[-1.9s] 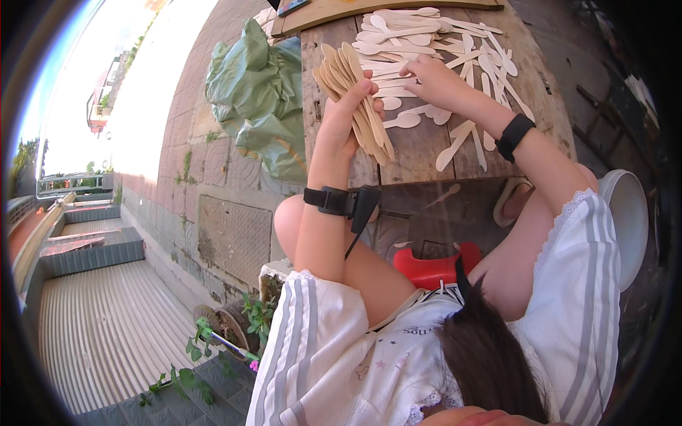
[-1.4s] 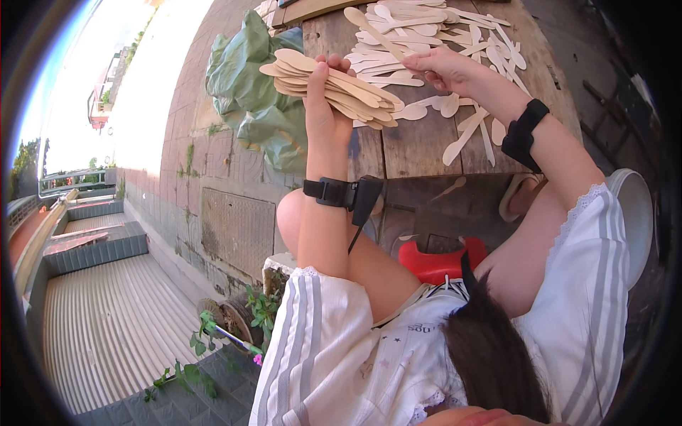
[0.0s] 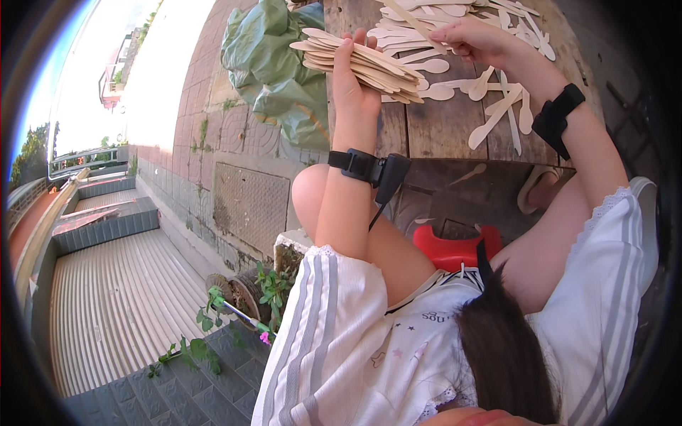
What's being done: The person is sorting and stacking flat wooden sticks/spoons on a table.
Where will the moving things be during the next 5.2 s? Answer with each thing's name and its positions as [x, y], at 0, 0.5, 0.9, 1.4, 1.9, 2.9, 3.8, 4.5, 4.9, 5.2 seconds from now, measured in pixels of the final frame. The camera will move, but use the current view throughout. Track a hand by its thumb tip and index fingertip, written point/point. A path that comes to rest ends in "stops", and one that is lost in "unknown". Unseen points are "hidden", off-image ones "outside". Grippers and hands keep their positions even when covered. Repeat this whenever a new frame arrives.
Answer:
large bundle of wooden spoons: [360, 66] [390, 62] [369, 60] [391, 75] [366, 66] [356, 80] [382, 69] [356, 61] [354, 64] [377, 62]
flat wooden spoon: hidden hidden hidden hidden [414, 35] [402, 93] hidden hidden hidden hidden
left hand: [349, 42]/[346, 36] [392, 44]/[387, 31] [368, 40]/[361, 30] [400, 61]/[405, 49] [371, 48]/[372, 35] [367, 58]/[379, 53] [399, 52]/[393, 35] [355, 41]/[346, 28] [355, 45]/[349, 36] [376, 45]/[379, 33]
right hand: [431, 43]/[441, 50] [415, 57]/[432, 62] [444, 73]/[442, 60] [427, 23]/[428, 28] [422, 40]/[420, 28] [414, 55]/[411, 43] [431, 69]/[429, 57] [432, 73]/[430, 66] [394, 42]/[398, 51] [389, 50]/[394, 68]

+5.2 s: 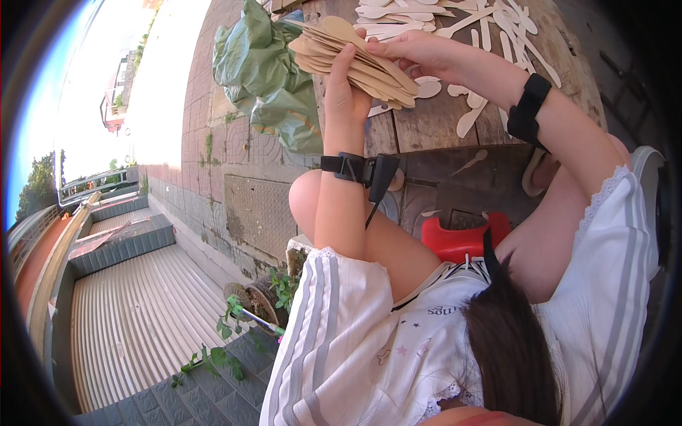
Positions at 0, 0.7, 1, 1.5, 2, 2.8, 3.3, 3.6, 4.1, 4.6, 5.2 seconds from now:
large bundle of wooden spoons: [354, 64] [340, 65] [343, 65] [354, 60] [350, 67] [349, 66] [347, 63] [345, 63] [359, 55] [359, 43] [451, 63]
flat wooden spoon: hidden [391, 46] [397, 38] [357, 38] hidden hidden hidden hidden hidden hidden hidden
flat wooden spoon: hidden hidden hidden hidden [401, 42] [371, 34] hidden hidden hidden hidden hidden
left hand: [348, 47]/[352, 34] [334, 46]/[326, 39] [338, 48]/[330, 40] [353, 47]/[345, 30] [354, 43]/[344, 34] [343, 46]/[338, 39] [347, 46]/[343, 36] [340, 46]/[326, 34] [391, 52]/[364, 32] [402, 39]/[379, 30] [461, 81]/[431, 48]
right hand: [362, 50]/[372, 66] [425, 40]/[428, 37] [433, 34]/[438, 29] [385, 58]/[393, 68] [431, 42]/[431, 31] [402, 36]/[405, 50] [392, 62]/[405, 80] [404, 47]/[403, 64] [409, 51]/[393, 58] [424, 97]/[392, 46] [436, 109]/[420, 78]

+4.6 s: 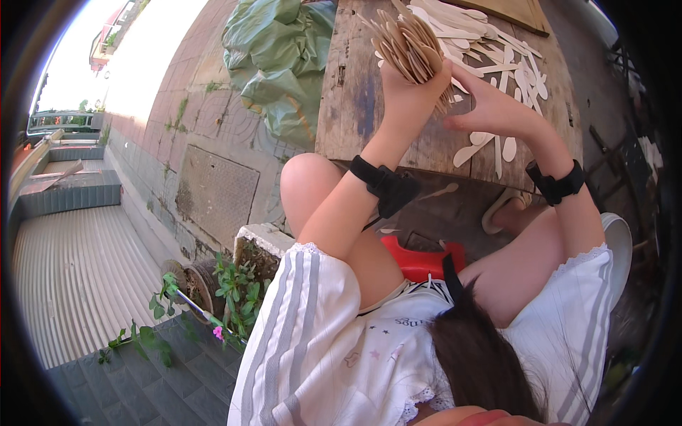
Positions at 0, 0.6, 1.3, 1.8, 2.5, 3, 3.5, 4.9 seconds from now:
large bundle of wooden spoons: [410, 53] [473, 101] [527, 74] [536, 78] [510, 80] [503, 106] [519, 91] [520, 90]
flat wooden spoon: hidden hidden hidden [398, 78] [480, 115] [490, 116] hidden hidden
flat wooden spoon: hidden hidden hidden hidden hidden [428, 69] [448, 72] hidden
left hand: [451, 66]/[433, 50] [478, 119]/[466, 83] [398, 75]/[385, 57] [385, 83]/[376, 74] [448, 84]/[441, 64] [414, 66]/[410, 51] [420, 81]/[414, 71] [421, 76]/[416, 68]
right hand: [446, 122]/[429, 67] [441, 136]/[436, 103] [506, 101]/[491, 84] [518, 95]/[506, 83] [497, 112]/[485, 100] [494, 123]/[489, 122] [509, 108]/[503, 110] [506, 103]/[501, 94]

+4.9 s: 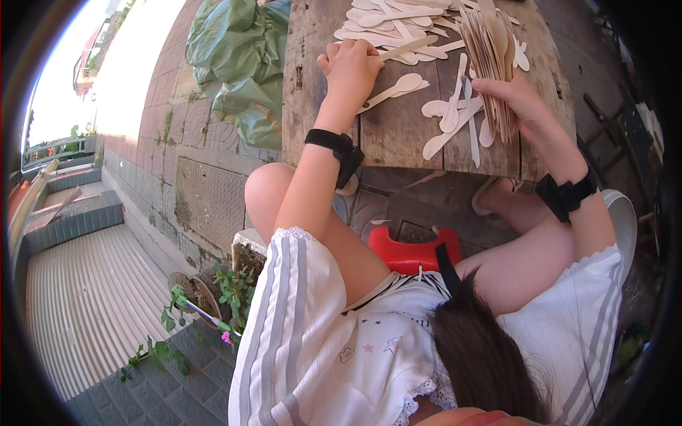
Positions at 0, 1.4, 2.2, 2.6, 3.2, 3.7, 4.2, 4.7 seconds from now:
large bundle of wooden spoons: [492, 64] [498, 54] [467, 78] [485, 68] [483, 54] [482, 60] [485, 64] [471, 70]
flat wooden spoon: hidden [429, 74] [443, 79] hidden hidden hidden hidden hidden
flat wooden spoon: hidden hidden hidden [416, 75] [452, 68] hidden hidden hidden
flat wooden spoon: hidden hidden hidden hidden hidden [399, 57] [419, 61] [436, 102]
left hand: [383, 63]/[377, 55] [399, 72]/[389, 65] [433, 79]/[424, 65] [393, 78]/[384, 72] [454, 84]/[438, 94] [392, 64]/[394, 52] [428, 57]/[425, 69] [448, 77]/[449, 96]
right hand: [476, 82]/[472, 71] [483, 74]/[482, 71] [454, 99]/[448, 93] [470, 79]/[468, 84] [467, 61]/[453, 58] [466, 65]/[453, 61] [465, 61]/[456, 61] [460, 62]/[433, 61]

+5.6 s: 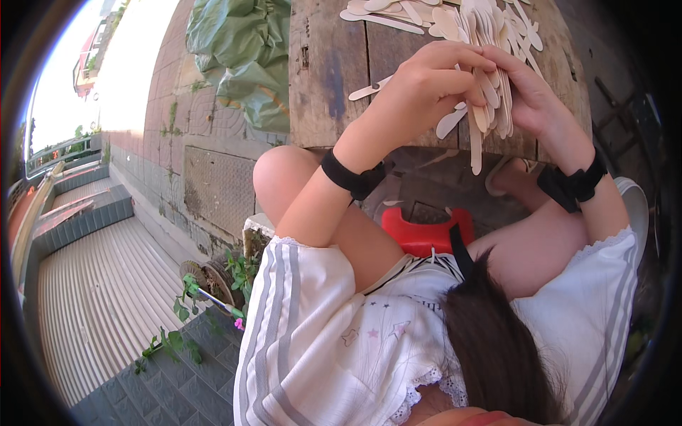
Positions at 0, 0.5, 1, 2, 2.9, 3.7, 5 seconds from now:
large bundle of wooden spoons: [488, 64] [502, 66] [504, 63] [510, 71] [535, 60] [472, 47] outside
flat wooden spoon: [384, 21] [384, 21] [412, 49] hidden hidden hidden hidden
flat wooden spoon: hidden [453, 27] [453, 27] [453, 27] [441, 41] hidden hidden
left hand: [465, 95]/[482, 103] [384, 37]/[391, 24] [402, 51]/[400, 46] [479, 104]/[494, 103] [414, 53]/[404, 44] [448, 69]/[438, 47] [428, 82]/[432, 68]
right hand: [485, 48]/[466, 52] [493, 53]/[480, 57] [496, 58]/[486, 61] [506, 81]/[491, 79] [529, 47]/[515, 45] [458, 82]/[445, 52] outside

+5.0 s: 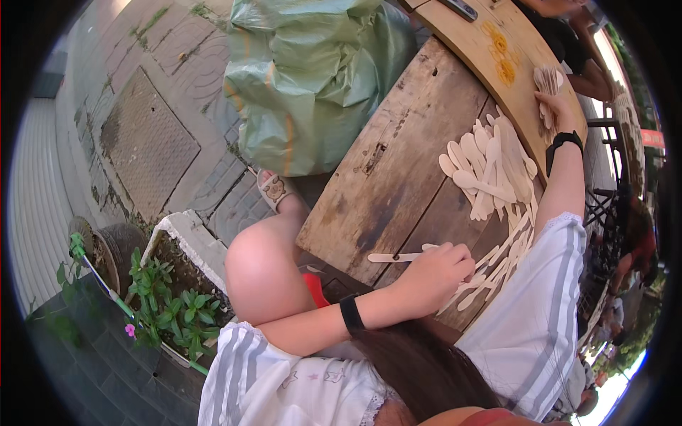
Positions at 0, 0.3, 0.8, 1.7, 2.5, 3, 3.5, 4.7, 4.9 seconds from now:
large bundle of wooden spoons: [548, 94] [549, 89] [537, 90] [595, 197] hidden hidden hidden hidden hidden
small stack of wooden spoons: hidden hidden hidden hidden hidden [476, 175] [490, 282] [486, 313] [475, 318]
left hand: [454, 283]/[466, 282] [456, 286]/[464, 283] [460, 304]/[472, 297] [438, 269]/[451, 268] [472, 181]/[507, 180] [466, 175]/[472, 166] [472, 293]/[470, 280] [464, 327]/[475, 320] [459, 333]/[468, 326]
right hand: [536, 93]/[539, 94] [534, 95]/[543, 92] [536, 112]/[550, 91] [496, 375]/[511, 344] [551, 367]/[560, 350] [553, 348]/[567, 340] [502, 325]/[525, 311] [453, 310]/[441, 304] [439, 310]/[430, 299]

